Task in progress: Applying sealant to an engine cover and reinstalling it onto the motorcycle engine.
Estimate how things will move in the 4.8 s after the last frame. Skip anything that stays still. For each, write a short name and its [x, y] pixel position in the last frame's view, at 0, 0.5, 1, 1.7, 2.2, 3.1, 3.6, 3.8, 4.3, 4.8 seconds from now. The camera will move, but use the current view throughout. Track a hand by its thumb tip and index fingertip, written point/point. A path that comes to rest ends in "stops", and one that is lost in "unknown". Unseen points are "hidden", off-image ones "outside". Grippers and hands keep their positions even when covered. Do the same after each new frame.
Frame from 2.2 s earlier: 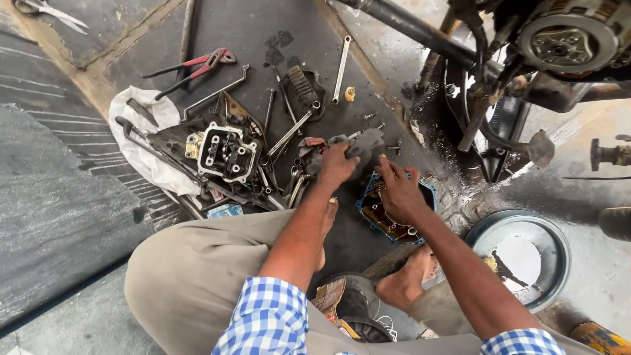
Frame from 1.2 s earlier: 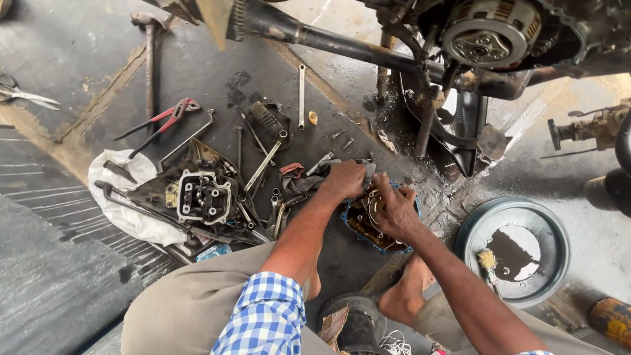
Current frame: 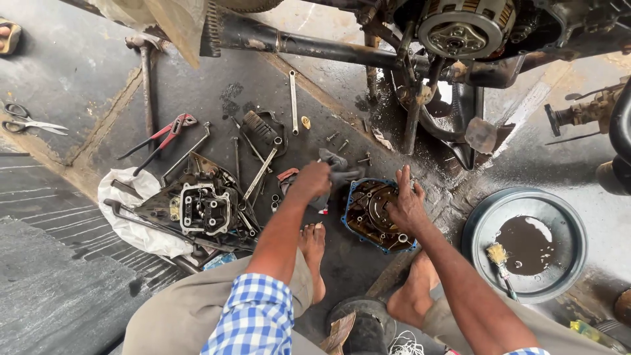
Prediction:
grey cloth rag: [333, 174] [328, 172] [323, 174] [298, 188] stops
left hand: [328, 183]/[327, 175] [329, 186]/[323, 177] [334, 194]/[328, 183] [353, 202]/[351, 181] [379, 186]/[376, 173] [382, 209]/[370, 179] [382, 212]/[369, 183] [384, 213]/[372, 186] [387, 215]/[371, 188] [390, 218]/[376, 192]
right hand: [393, 204]/[408, 165] [374, 191]/[378, 161] [380, 194]/[369, 167] [381, 164]/[397, 131] [403, 169]/[428, 143] [384, 183]/[368, 173] [369, 188]/[358, 170] [364, 187]/[353, 171] [365, 193]/[350, 182] [370, 197]/[356, 173]

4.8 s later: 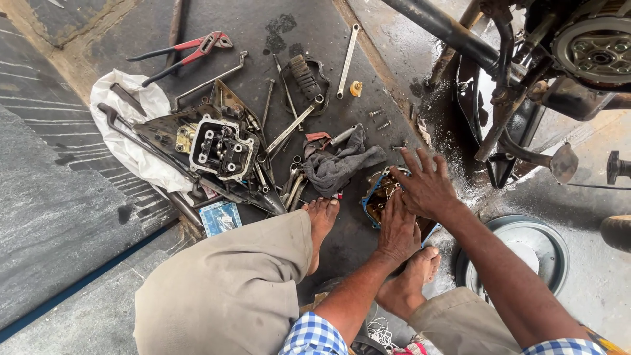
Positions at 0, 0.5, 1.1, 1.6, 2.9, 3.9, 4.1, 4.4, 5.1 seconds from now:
left hand: [412, 224]/[409, 195] [411, 223]/[410, 193] [407, 208]/[404, 193] [392, 184]/[391, 169] [410, 194]/[405, 188] [391, 176]/[384, 173] [390, 173]/[380, 165] [391, 174]/[384, 170] [388, 174]/[390, 171]
right hand: [400, 197]/[394, 169] [406, 203]/[395, 169] [407, 194]/[402, 165] [409, 189]/[404, 165] [418, 196]/[405, 176] [429, 191]/[422, 168] [413, 180]/[424, 158] [405, 175]/[418, 150] [399, 174]/[414, 146]

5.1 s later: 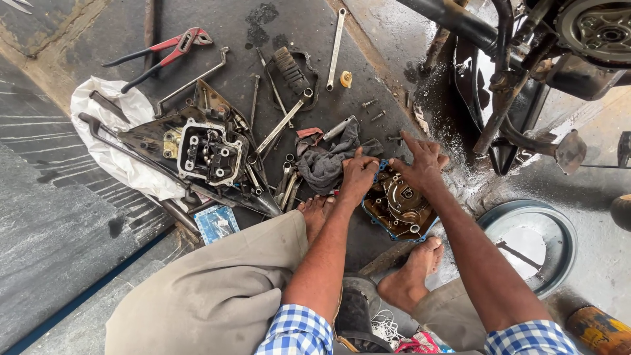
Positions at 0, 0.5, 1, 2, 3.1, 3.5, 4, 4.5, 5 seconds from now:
grey cloth rag: [327, 162] [327, 162] [327, 162] [327, 162] [329, 128] [294, 93] [288, 121] stops
red and white sealant tube: [334, 192] [334, 192] [334, 192] [334, 192] [334, 192] [339, 197] [345, 203] [420, 272] [418, 313]
left hand: [378, 166]/[380, 162] [383, 167]/[379, 163] [380, 168]/[374, 159] [369, 164]/[364, 159] [326, 128]/[314, 136] [318, 143]/[303, 122] [361, 204]/[359, 206] [450, 316]/[442, 299] [458, 348]/[448, 344]
right hand: [389, 165]/[404, 134] [388, 163]/[405, 132] [449, 201]/[442, 177] [448, 210]/[430, 178] [329, 151]/[338, 144] [314, 162]/[337, 153] [358, 209]/[370, 184] [444, 298]/[436, 278] outside/[475, 336]

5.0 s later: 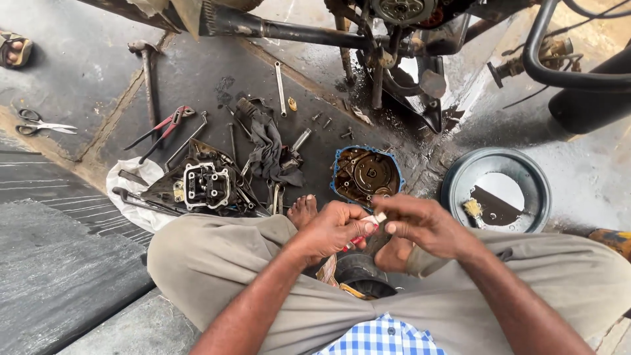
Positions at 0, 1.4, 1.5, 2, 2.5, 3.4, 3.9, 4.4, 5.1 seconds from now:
red and white sealant tube: [363, 229] [378, 226] [379, 227] [390, 227] [386, 226] [385, 203] [377, 197] [369, 190] [374, 185]
left hand: [374, 227]/[375, 232] [382, 226]/[383, 227] [383, 224]/[386, 228] [378, 235]/[387, 218] [380, 230]/[387, 221] [376, 209]/[377, 215] [369, 208]/[370, 209] [363, 206]/[362, 216] [366, 198]/[365, 207]
right hand: [385, 224]/[374, 208] [381, 238]/[376, 220] [379, 243]/[380, 218] [405, 221]/[400, 211] [401, 229]/[395, 210] [383, 206]/[383, 212] [382, 200]/[379, 206] [369, 195]/[362, 195] [374, 186]/[374, 188]

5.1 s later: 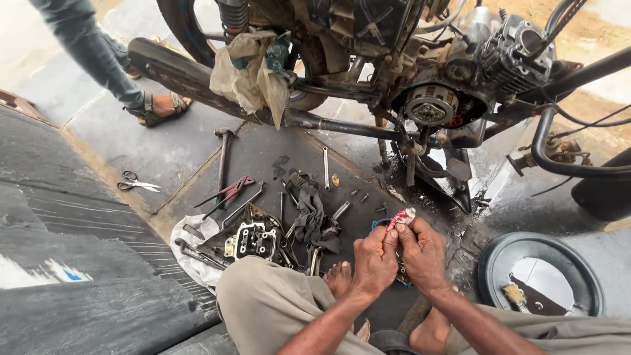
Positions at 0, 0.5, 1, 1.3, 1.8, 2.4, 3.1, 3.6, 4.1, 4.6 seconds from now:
red and white sealant tube: [400, 219] [382, 205] [389, 211] [393, 215] [397, 217] [399, 213] [389, 229] [395, 233] [401, 238] [428, 243]
left hand: [395, 230]/[393, 239] [375, 215]/[373, 220] [377, 218]/[380, 222] [381, 223]/[386, 229] [385, 230]/[382, 234] [388, 232]/[384, 240] [375, 255]/[377, 252] unknown
right hand: [401, 223]/[401, 227] [387, 215]/[385, 214] [389, 216]/[388, 218] [393, 219]/[390, 224] [398, 223]/[395, 224] [389, 217]/[394, 224] [423, 216]/[420, 214] unknown

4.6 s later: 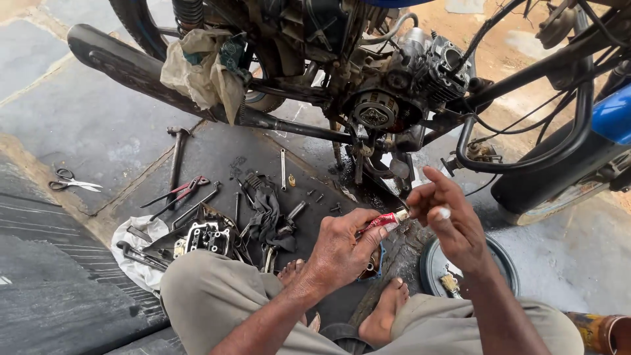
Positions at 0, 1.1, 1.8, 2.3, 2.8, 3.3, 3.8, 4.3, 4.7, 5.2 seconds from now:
grey cloth rag: [267, 217] [267, 217] [267, 217] [273, 173] [289, 200] [291, 206] [295, 211] [301, 220] [299, 214] [300, 213]
engine cover with blue gasket: [369, 261] [369, 261] [369, 261] [369, 261] [369, 261] [345, 249] [346, 250] [349, 249] [347, 247] [348, 243]
red and white sealant tube: [385, 220] [333, 216] [281, 227] stops
left hand: [384, 228]/[381, 217] [321, 226]/[323, 219] [275, 227]/[262, 216] [295, 223]/[290, 213] [314, 238]/[310, 229] [314, 246]/[308, 246] [315, 253]/[306, 253] [320, 255]/[312, 259] [318, 253]/[314, 257] [321, 251]/[316, 253]
right hand: [431, 207]/[422, 170] [354, 210]/[353, 217] [355, 251]/[361, 234] [366, 233]/[374, 218] [375, 241]/[387, 227] [367, 246]/[388, 246] [368, 244]/[389, 249] [371, 244]/[391, 252] [371, 242]/[391, 253] [370, 239]/[390, 252]

